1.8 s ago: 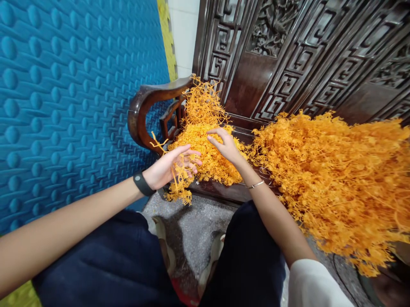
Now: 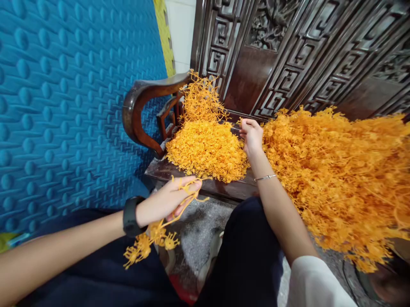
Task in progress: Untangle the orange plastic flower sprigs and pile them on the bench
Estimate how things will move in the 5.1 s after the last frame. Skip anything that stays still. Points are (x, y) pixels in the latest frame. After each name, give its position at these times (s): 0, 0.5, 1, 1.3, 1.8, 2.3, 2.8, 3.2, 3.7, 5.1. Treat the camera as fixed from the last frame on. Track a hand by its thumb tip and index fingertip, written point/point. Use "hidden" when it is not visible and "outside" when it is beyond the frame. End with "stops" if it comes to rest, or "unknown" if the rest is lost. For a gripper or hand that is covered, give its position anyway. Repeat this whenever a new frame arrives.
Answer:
tangled orange plastic flower sprig: (160, 223) (181, 196) (188, 181) (180, 186) (157, 200) (162, 197) (159, 193) (169, 174) (166, 160) (165, 183)
left hand: (204, 182)/(193, 193) (196, 174)/(196, 185) (189, 151)/(198, 166) (193, 157)/(199, 169) (185, 164)/(183, 177) (185, 154)/(182, 164) (174, 158)/(176, 173) (169, 150)/(176, 160) (165, 137)/(176, 150) (190, 171)/(188, 172)
right hand: (238, 124)/(240, 123) (219, 136)/(218, 127) (191, 180)/(186, 174) (191, 173)/(193, 170) (194, 154)/(198, 162) (194, 142)/(199, 151) (235, 129)/(233, 131) (219, 139)/(214, 125) (217, 134)/(213, 122) (184, 162)/(190, 155)

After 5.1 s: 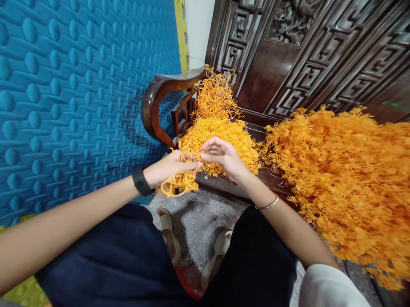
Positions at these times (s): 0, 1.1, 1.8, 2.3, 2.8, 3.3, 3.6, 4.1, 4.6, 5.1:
tangled orange plastic flower sprig: (181, 177) (192, 176) (187, 176) (188, 170) (187, 154) (198, 177) (186, 163) (190, 165) (192, 170) (197, 164)
left hand: (206, 167)/(204, 168) (199, 157)/(205, 161) (206, 161)/(205, 162) (201, 156)/(201, 159) (199, 144)/(197, 147) (206, 157)/(205, 162) (190, 147)/(195, 151) (205, 156)/(202, 152) (211, 158)/(205, 154) (210, 153)/(206, 148)
right hand: (201, 158)/(206, 151) (225, 131)/(225, 129) (203, 166)/(206, 163) (204, 149)/(209, 148) (201, 136)/(205, 135) (236, 121)/(237, 118) (230, 126)/(232, 126) (220, 134)/(217, 132) (207, 155)/(207, 154) (209, 146)/(212, 144)

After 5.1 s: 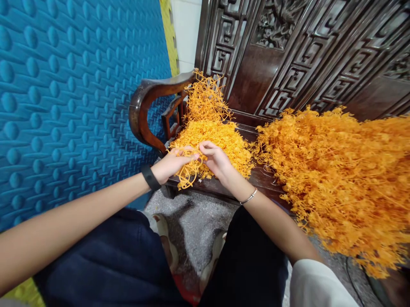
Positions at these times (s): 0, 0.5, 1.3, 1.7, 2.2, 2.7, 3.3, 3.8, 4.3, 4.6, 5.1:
tangled orange plastic flower sprig: (189, 168) (193, 160) (182, 181) (178, 174) (177, 182) (177, 194) (174, 161) (170, 150) (180, 176) (170, 174) (159, 163)
left hand: (201, 157)/(198, 151) (203, 146)/(200, 145) (200, 172)/(199, 168) (194, 163)/(189, 162) (195, 171)/(189, 173) (196, 180)/(193, 183) (181, 147)/(192, 143) (173, 131)/(187, 144) (203, 179)/(201, 167) (191, 169)/(190, 169) (179, 150)/(180, 149)
right hand: (200, 150)/(203, 148) (197, 140)/(201, 139) (219, 137)/(218, 134) (216, 141)/(209, 139) (192, 161)/(195, 159) (234, 129)/(233, 126) (197, 158)/(193, 152) (208, 138)/(220, 137) (188, 160)/(204, 162) (193, 177)/(203, 162) (206, 146)/(216, 148)

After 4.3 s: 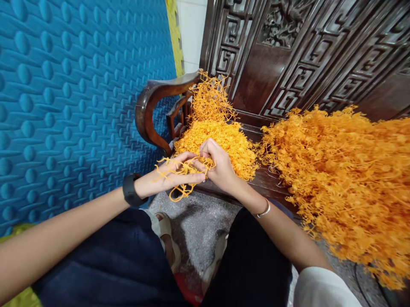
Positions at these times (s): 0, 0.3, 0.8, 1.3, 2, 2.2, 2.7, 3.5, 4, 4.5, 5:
tangled orange plastic flower sprig: (184, 175) (174, 173) (164, 162) (180, 170) (177, 176) (177, 178) (172, 171) (172, 169) (166, 169) (175, 171) (183, 170)
left hand: (206, 178)/(205, 166) (195, 168)/(194, 168) (183, 149)/(184, 148) (202, 171)/(198, 163) unknown
right hand: (191, 159)/(208, 161) (196, 176)/(207, 161) (210, 145)/(219, 148) (196, 162)/(201, 157) (232, 130)/(236, 127) (223, 131)/(225, 126) (190, 168)/(191, 163) (196, 157)/(201, 149) (203, 151)/(203, 148) (212, 143)/(214, 143) (221, 135)/(222, 135)

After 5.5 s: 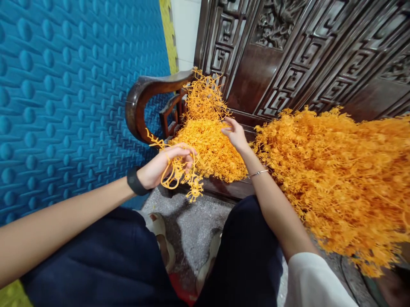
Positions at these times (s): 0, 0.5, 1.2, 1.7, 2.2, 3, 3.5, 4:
tangled orange plastic flower sprig: (180, 169) (170, 164) (174, 173) (180, 176) (189, 187) (178, 185) (162, 198) (162, 177)
left hand: (191, 152)/(194, 155) (178, 154)/(186, 144) (190, 150)/(175, 161) (193, 154)/(177, 165) (205, 186)/(201, 191) (195, 175)/(184, 186) (183, 171)/(172, 189) (175, 160)/(184, 161)
right hand: (222, 131)/(222, 120) (199, 158)/(194, 155) (213, 138)/(216, 140) (228, 133)/(235, 134) (229, 128)/(230, 126) (205, 155)/(211, 152) (238, 124)/(242, 132) (217, 141)/(216, 140)

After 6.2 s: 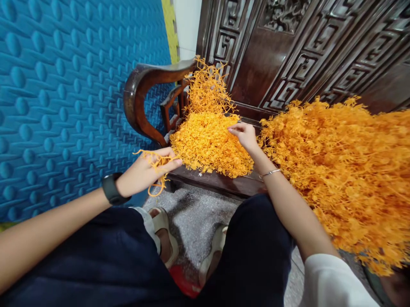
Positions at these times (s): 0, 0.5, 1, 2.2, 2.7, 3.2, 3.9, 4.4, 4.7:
tangled orange plastic flower sprig: (156, 169) (159, 153) (157, 152) (158, 165) (151, 158) (145, 154) (159, 148) (149, 149) (161, 147)
left hand: (183, 161)/(172, 169) (173, 134)/(182, 142) (170, 133)/(176, 142) (178, 151)/(168, 165) (173, 144)/(162, 157) (160, 136)/(159, 148) (174, 132)/(179, 142) (161, 130)/(170, 141) (170, 129)/(186, 129)
right hand: (229, 130)/(229, 129) (223, 127)/(219, 118) (194, 136)/(198, 134) (218, 124)/(217, 116) (201, 146)/(206, 147) (236, 117)/(237, 122) (188, 139)/(187, 143) (230, 118)/(230, 119) (221, 118)/(221, 113)

